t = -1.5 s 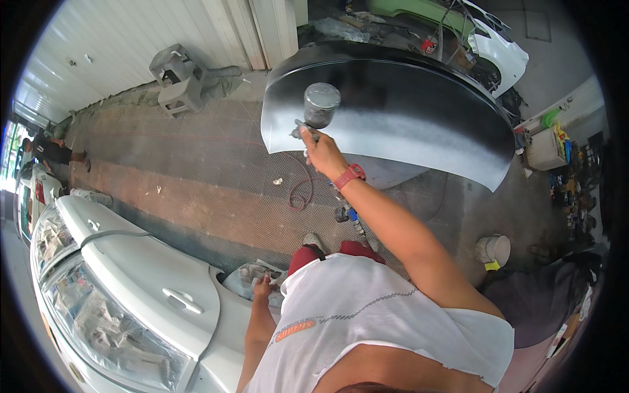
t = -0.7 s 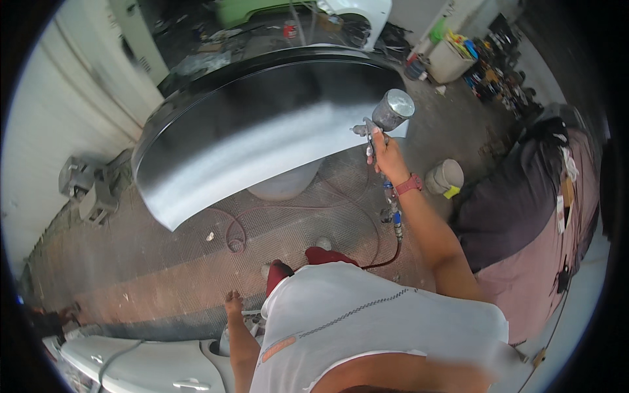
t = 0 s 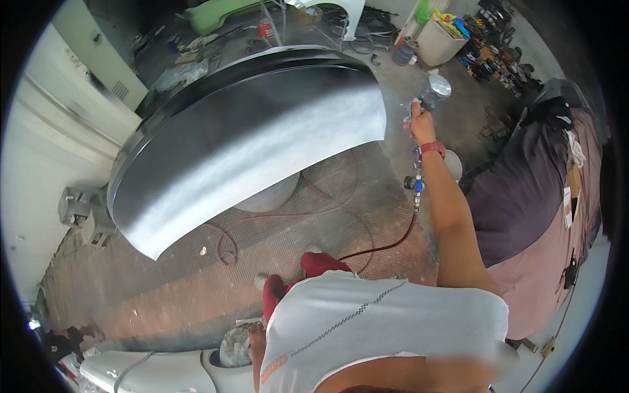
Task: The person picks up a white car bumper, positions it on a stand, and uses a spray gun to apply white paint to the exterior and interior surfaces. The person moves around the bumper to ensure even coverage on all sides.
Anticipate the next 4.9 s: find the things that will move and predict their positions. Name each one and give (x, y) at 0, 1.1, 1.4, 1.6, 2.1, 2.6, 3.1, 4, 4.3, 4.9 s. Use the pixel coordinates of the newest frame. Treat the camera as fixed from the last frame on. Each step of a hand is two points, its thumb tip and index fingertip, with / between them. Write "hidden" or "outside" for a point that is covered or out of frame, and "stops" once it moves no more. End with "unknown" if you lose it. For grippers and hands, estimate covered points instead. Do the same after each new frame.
metal spray gun with paint cup and air hose: (424, 100) (122, 226) (118, 213) (156, 173) (365, 102) (422, 85) (306, 88) (99, 210) (129, 153) (360, 54)
left hand: (261, 321)/(258, 321) (224, 332)/(228, 333) (230, 327)/(234, 327) (229, 322)/(232, 322) (239, 299)/(238, 298) (255, 312)/(255, 314) (256, 309)/(253, 307) (235, 332)/(239, 333) (233, 323)/(235, 323) (240, 300)/(239, 300)
right hand: (413, 99)/(408, 118) (116, 242)/(131, 240) (115, 223)/(135, 236) (148, 188)/(169, 200) (357, 107)/(351, 128) (410, 83)/(403, 102) (300, 90)/(293, 115) (94, 214)/(112, 227) (118, 165)/(140, 178) (348, 54)/(345, 81)

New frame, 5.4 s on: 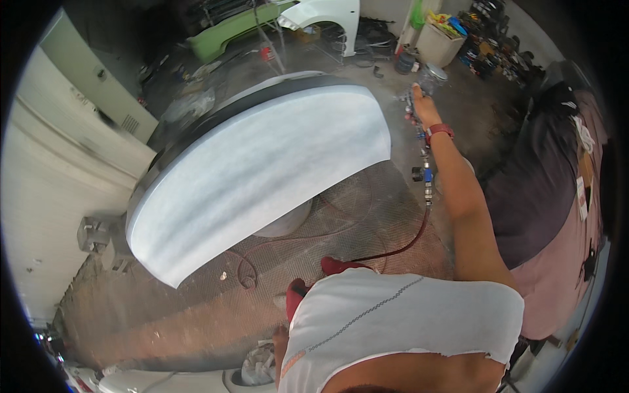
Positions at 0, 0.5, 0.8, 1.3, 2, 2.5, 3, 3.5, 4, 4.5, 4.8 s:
metal spray gun with paint cup and air hose: (422, 87) (325, 66) (170, 126) (98, 226) (190, 79) (354, 39) (407, 72) (428, 103) (424, 171) (424, 158) (413, 171)
left hand: (285, 320)/(283, 321) (280, 324)/(277, 324) (264, 329)/(266, 329) (256, 356)/(261, 356) (250, 343)/(254, 342) (279, 326)/(285, 327) (291, 324)/(289, 323) (296, 326)/(294, 326) (352, 316)/(346, 317) (367, 316)/(360, 321) (372, 318)/(368, 324)
right hand: (413, 82)/(407, 101) (312, 67)/(318, 89) (158, 136)/(182, 147) (95, 238)/(114, 240) (175, 90)/(193, 99) (341, 38)/(341, 57) (392, 77)/(394, 92) (419, 101)/(413, 117) (428, 179)/(420, 176) (423, 170)/(418, 167) (407, 183)/(404, 187)

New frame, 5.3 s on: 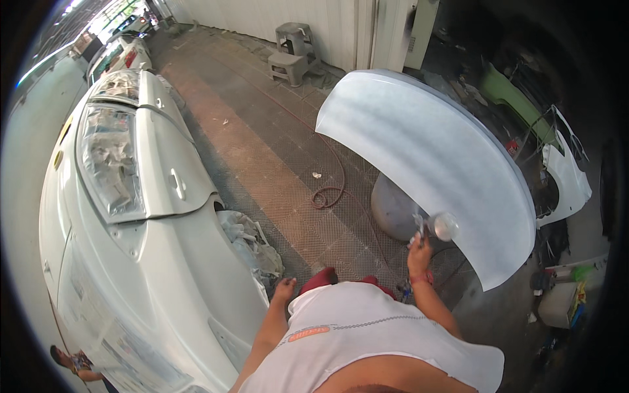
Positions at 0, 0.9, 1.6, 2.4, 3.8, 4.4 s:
metal spray gun with paint cup and air hose: (432, 227) (301, 108) (290, 86) (291, 86) (300, 70) (364, 61)
left hand: (295, 279)/(292, 279) (232, 209)/(233, 214) (205, 116)/(205, 121) (251, 71)/(251, 74) unknown
right hand: (417, 236)/(422, 226) (291, 114)/(298, 111) (279, 84)/(290, 88) (287, 79)/(292, 88) (298, 61)/(300, 71) (362, 52)/(363, 63)

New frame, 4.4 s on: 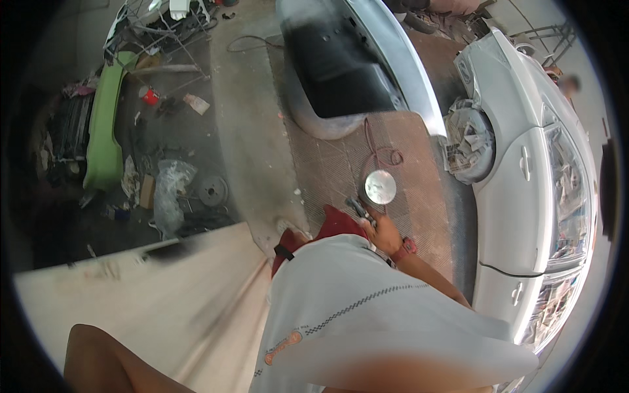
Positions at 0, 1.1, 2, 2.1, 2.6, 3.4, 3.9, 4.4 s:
metal spray gun with paint cup and air hose: (371, 198) (264, 64) (270, 100) (280, 122) (271, 88) (270, 3) (268, 66) (298, 138)
left hand: (310, 364)/(348, 329) (180, 91)/(179, 94) (202, 53)/(203, 63) (200, 61)/(200, 71) (190, 62)/(188, 74) (185, 49)/(182, 59) (211, 45)/(209, 55) (209, 58)/(210, 63)
right hand: (360, 223)/(364, 205) (244, 68)/(255, 71) (259, 89)/(266, 98) (269, 109)/(270, 118) (261, 78)/(269, 87) outside/(265, 7) (258, 57)/(262, 73) (298, 122)/(293, 140)

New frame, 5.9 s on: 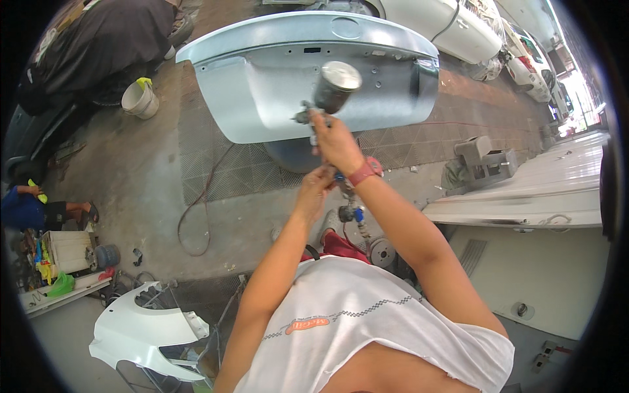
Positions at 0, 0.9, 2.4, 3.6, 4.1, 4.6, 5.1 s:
metal spray gun with paint cup and air hose: (323, 104) (475, 105) (352, 67) (441, 71) (288, 57) (343, 147) (409, 222)
left hand: (331, 172)/(336, 166) (255, 281)/(255, 285) (251, 272)/(254, 273) (281, 271)/(278, 274) (253, 271)/(254, 271) (250, 260)/(249, 259) (254, 225)/(251, 223)
right hand: (312, 113)/(311, 123) (469, 100)/(463, 113) (339, 72)/(336, 92) (435, 70)/(427, 84) (278, 67)/(275, 83) (340, 177)/(336, 169) (404, 240)/(400, 230)

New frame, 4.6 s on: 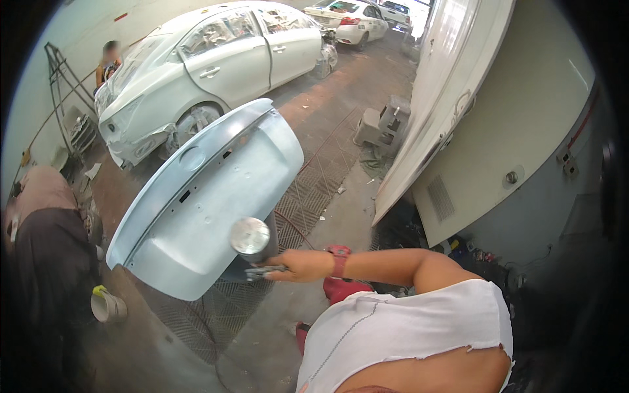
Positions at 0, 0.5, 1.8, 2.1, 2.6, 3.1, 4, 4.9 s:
metal spray gun with paint cup and air hose: (254, 255) (354, 245) (337, 140) (344, 113) (358, 114) (361, 116) (347, 141) (294, 156)
left hand: (290, 365)/(289, 365) (266, 342)/(263, 342) (349, 176)/(351, 179) (355, 159)/(356, 158) (364, 155)/(365, 154) (369, 155)/(369, 154) (313, 303)/(308, 311) (312, 337)/(314, 339)
right hand: (268, 277)/(265, 271) (362, 261)/(354, 256) (337, 149)/(334, 147) (341, 119)/(337, 124) (356, 117)/(352, 124) (359, 121)/(354, 125) (346, 154)/(347, 160) (299, 161)/(295, 179)

